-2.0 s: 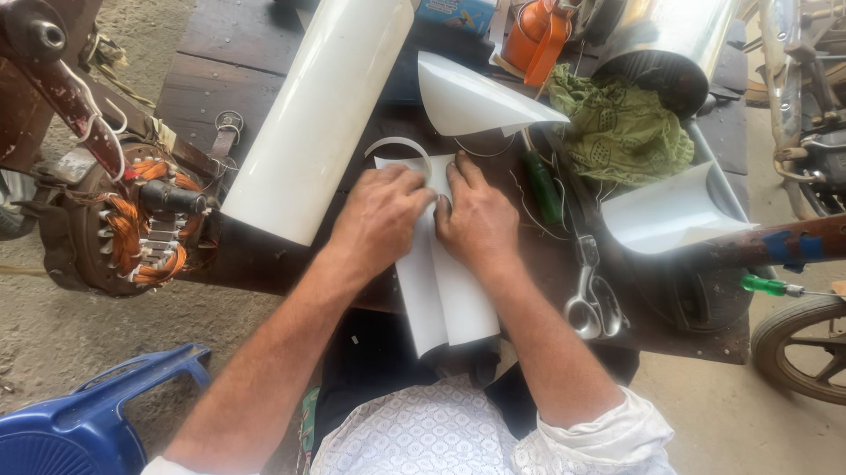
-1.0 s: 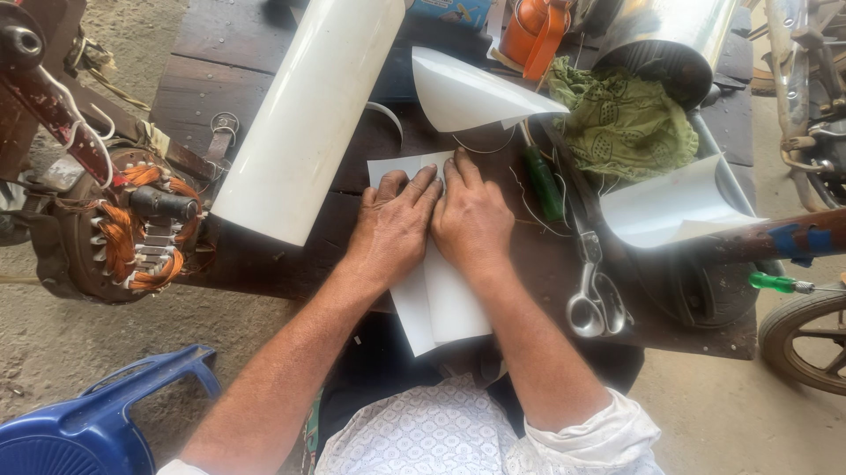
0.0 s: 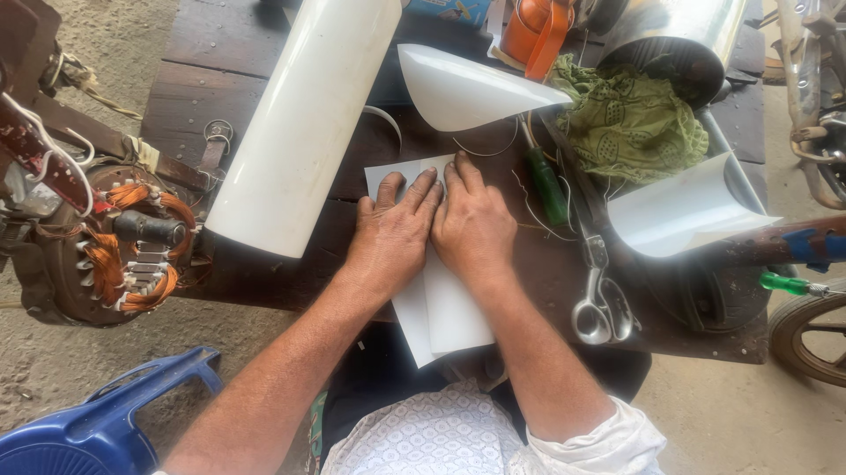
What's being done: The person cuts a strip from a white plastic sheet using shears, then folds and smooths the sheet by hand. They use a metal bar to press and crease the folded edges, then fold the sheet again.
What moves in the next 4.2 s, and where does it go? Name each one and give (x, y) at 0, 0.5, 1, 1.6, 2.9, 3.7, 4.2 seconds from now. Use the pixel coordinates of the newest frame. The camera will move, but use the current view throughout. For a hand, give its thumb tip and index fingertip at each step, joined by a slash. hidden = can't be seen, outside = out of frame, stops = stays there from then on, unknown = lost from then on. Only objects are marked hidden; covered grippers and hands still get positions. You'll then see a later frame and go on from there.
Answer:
white plastic sheet: (432, 261) (433, 264) (428, 254) (434, 250) (459, 252) (430, 252) (416, 259)
long metal blade with red mark and dark handle: (579, 182) (579, 182) (579, 182) (579, 182) (579, 182) (579, 182) (603, 216)
left hand: (407, 226)/(432, 184) (410, 230)/(430, 187) (416, 222)/(433, 183) (421, 219)/(438, 182) (516, 264)/(468, 188) (471, 298)/(499, 271) (478, 290)/(489, 261)
right hand: (446, 198)/(450, 169) (446, 205)/(450, 179) (452, 212)/(454, 202) (481, 287)/(481, 278) (571, 324)/(598, 316) (641, 233)/(647, 228) (603, 265)/(628, 227)

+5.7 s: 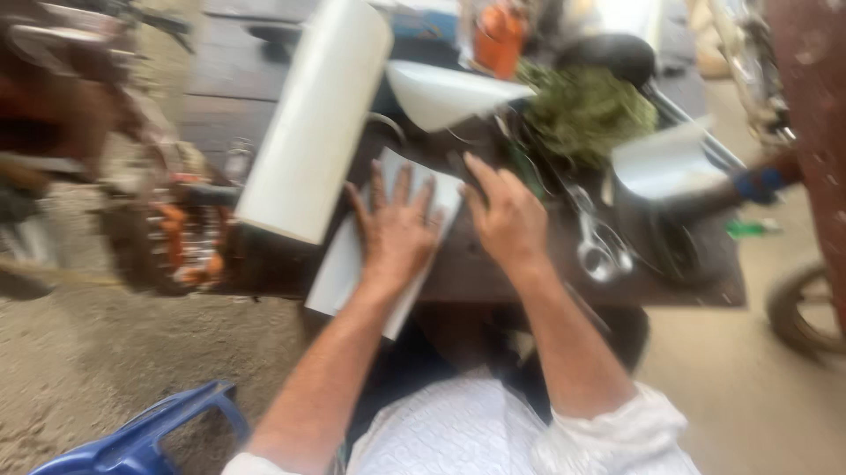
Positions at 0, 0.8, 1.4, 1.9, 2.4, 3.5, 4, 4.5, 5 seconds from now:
white plastic sheet: (386, 241) (391, 250) (391, 247) (393, 248) (394, 246) (408, 204) (498, 256) (471, 254) (415, 237)
long metal blade with red mark and dark handle: (529, 244) (507, 274) (501, 217) (523, 188) (515, 203) (510, 194) (486, 219) (461, 244) (435, 271)
left hand: (449, 217)/(434, 181) (423, 219)/(425, 190) (427, 210)/(420, 174) (430, 214)/(431, 191) (428, 215)/(426, 199) (446, 182)/(459, 171) (512, 228)/(536, 215) (470, 223)/(490, 199) (471, 221)/(477, 206)
right hand: (476, 195)/(479, 165) (452, 217)/(454, 215) (438, 190)/(447, 193) (452, 141)/(451, 134) (446, 173)/(454, 172) (455, 223)/(443, 204) unknown

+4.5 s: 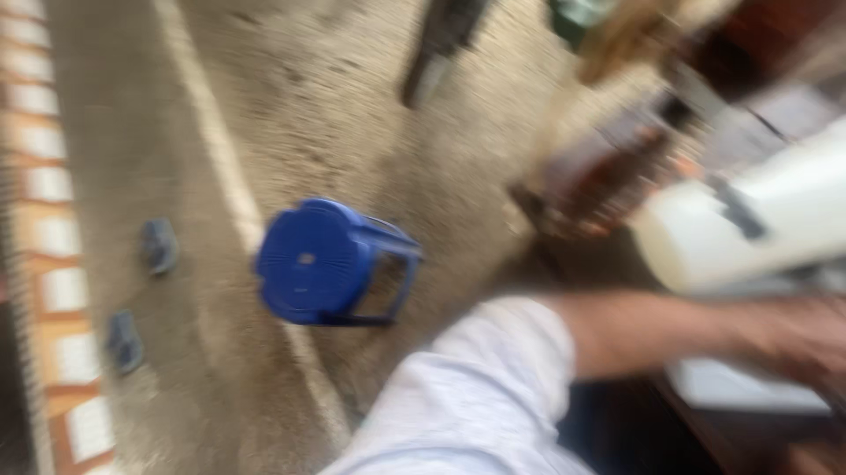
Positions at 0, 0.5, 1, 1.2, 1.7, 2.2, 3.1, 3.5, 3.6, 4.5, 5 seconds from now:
white plastic sheet: (753, 363) (717, 294) (738, 290) (746, 291) (752, 290) (716, 310) (733, 347) (748, 389) (757, 395) (767, 400) (762, 393)
long metal blade with red mark and dark handle: outside (814, 474) outside outside outside outside outside outside outside outside outside
left hand: (798, 340)/outside (817, 344)/(834, 335) outside outside outside (784, 369)/(814, 368) (730, 404)/(745, 412) (730, 450)/(764, 467) (733, 460)/outside (740, 469)/outside (758, 470)/outside
right hand: (791, 363)/(785, 348) (729, 370)/(740, 355) (794, 376)/(800, 360) (770, 377)/(783, 364) (704, 391)/(706, 370) (809, 449)/(832, 461) outside outside outside outside outside

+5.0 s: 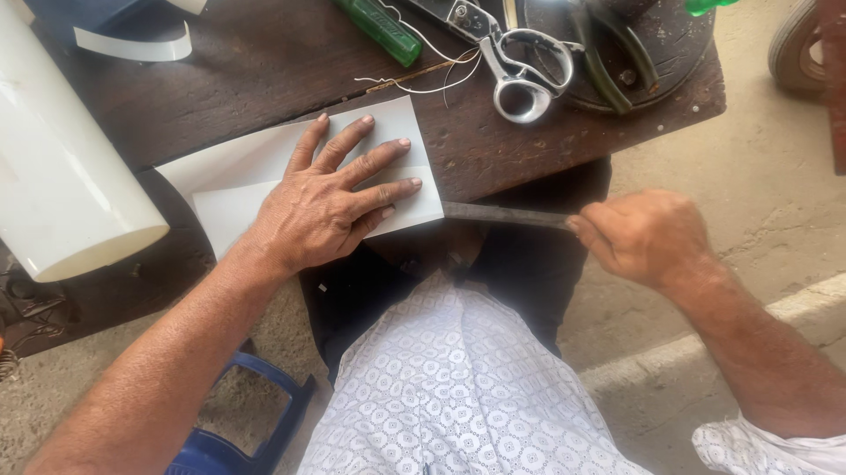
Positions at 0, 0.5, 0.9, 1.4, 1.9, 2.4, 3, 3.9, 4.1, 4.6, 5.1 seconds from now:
white plastic sheet: (313, 182) (309, 207) (298, 214) (332, 199) (302, 201) (320, 154) (315, 163) (320, 160) (322, 157) (344, 156) (352, 167)
long metal blade with red mark and dark handle: (516, 216) (476, 221) (446, 224) (500, 187) (473, 213) (452, 208) (484, 213) (437, 217) (407, 218) (454, 206) (328, 242)
left hand: (388, 211)/(417, 190) (393, 220)/(418, 198) (380, 230)/(405, 206) (410, 231)/(432, 193) (392, 232)/(416, 209) (393, 169)/(424, 162) (410, 192)/(420, 168) (409, 183)/(423, 161) (414, 176)/(427, 155) (365, 195)/(378, 169) (370, 202)/(384, 178)
right hand: (568, 222)/(602, 231) (447, 249)/(477, 253) (458, 224)/(480, 219) (500, 181)/(514, 186) (517, 235)/(535, 235) (456, 203)/(486, 211) (521, 223)/(549, 237) (462, 228)/(494, 248) (427, 228)/(459, 241) (498, 212)/(530, 221) (341, 251)/(376, 259)

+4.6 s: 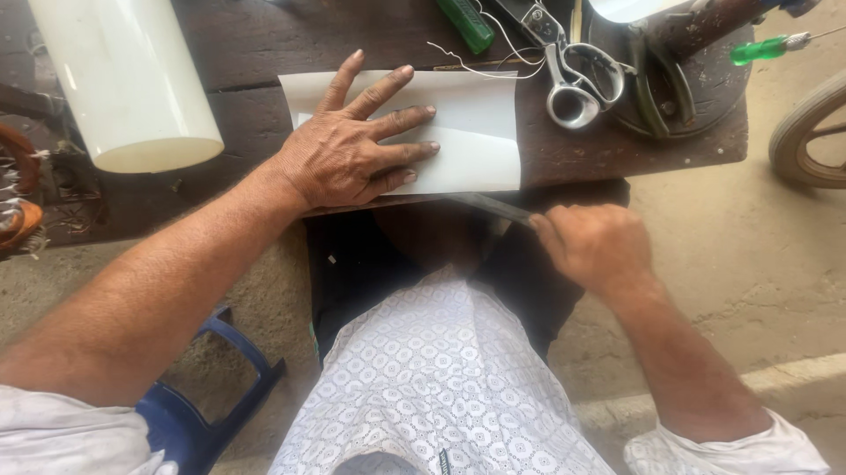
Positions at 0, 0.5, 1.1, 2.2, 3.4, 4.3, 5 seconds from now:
long metal blade with red mark and dark handle: (492, 207) (371, 211) (354, 204) (493, 222) (527, 150) (470, 65) outside
narrow white plastic strip: outside outside outside outside outside hidden (269, 28)
long white plastic offcut: hidden hidden hidden hidden (419, 30) outside outside
left hand: (415, 176)/(431, 154) (418, 184)/(434, 165) (407, 173)/(426, 149) (395, 198)/(404, 71) (335, 55)/(366, 28) outside (298, 43)/outside
right hand: (535, 220)/(562, 234) (383, 223)/(411, 239) (364, 227)/(398, 245) (548, 277)/(547, 279) (533, 195)/(559, 166) (528, 134)/(551, 96) (479, 53)/(516, 23)

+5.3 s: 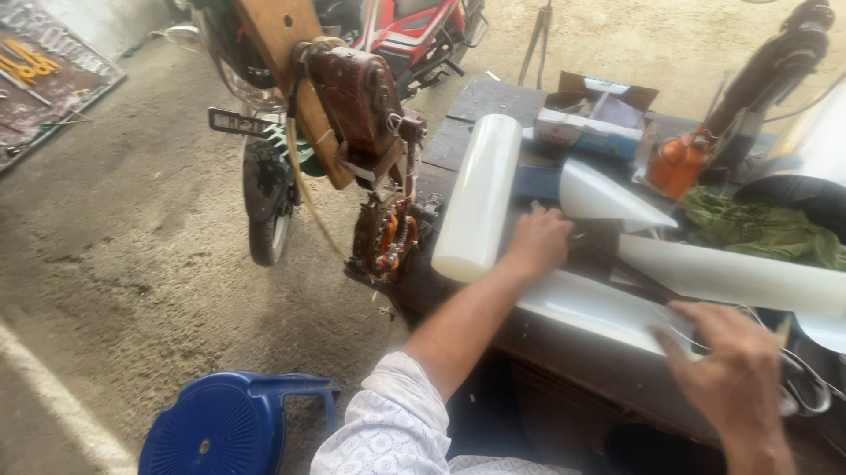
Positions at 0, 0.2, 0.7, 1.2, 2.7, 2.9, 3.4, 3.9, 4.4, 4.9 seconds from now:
white plastic sheet: (601, 310) (601, 310) (602, 309) (626, 289) (558, 325) (556, 324) (560, 324) (565, 324) (563, 330) (578, 349)
narrow white plastic strip: (566, 224) (576, 224) (531, 296) (491, 282) (489, 363) (488, 365) (493, 367) (495, 369) (495, 375) (472, 370)
left hand: (561, 236)/(562, 235) (563, 225)/(565, 231) (538, 270)/(543, 276) (484, 276)/(492, 271) (483, 339)/(483, 344) (479, 340)/(481, 348) (482, 340)/(482, 349) (486, 347)/(484, 350) (485, 352)/(482, 357) (467, 352)/(467, 356)
right hand: (647, 329)/(673, 310) (627, 375)/(645, 336) (688, 348)/(680, 337) (681, 355)/(681, 329) (540, 384)/(533, 391) (531, 392)/(530, 396) (520, 392)/(521, 385) (543, 369)/(539, 365) (542, 376)/(538, 374) (586, 366)/(589, 347)

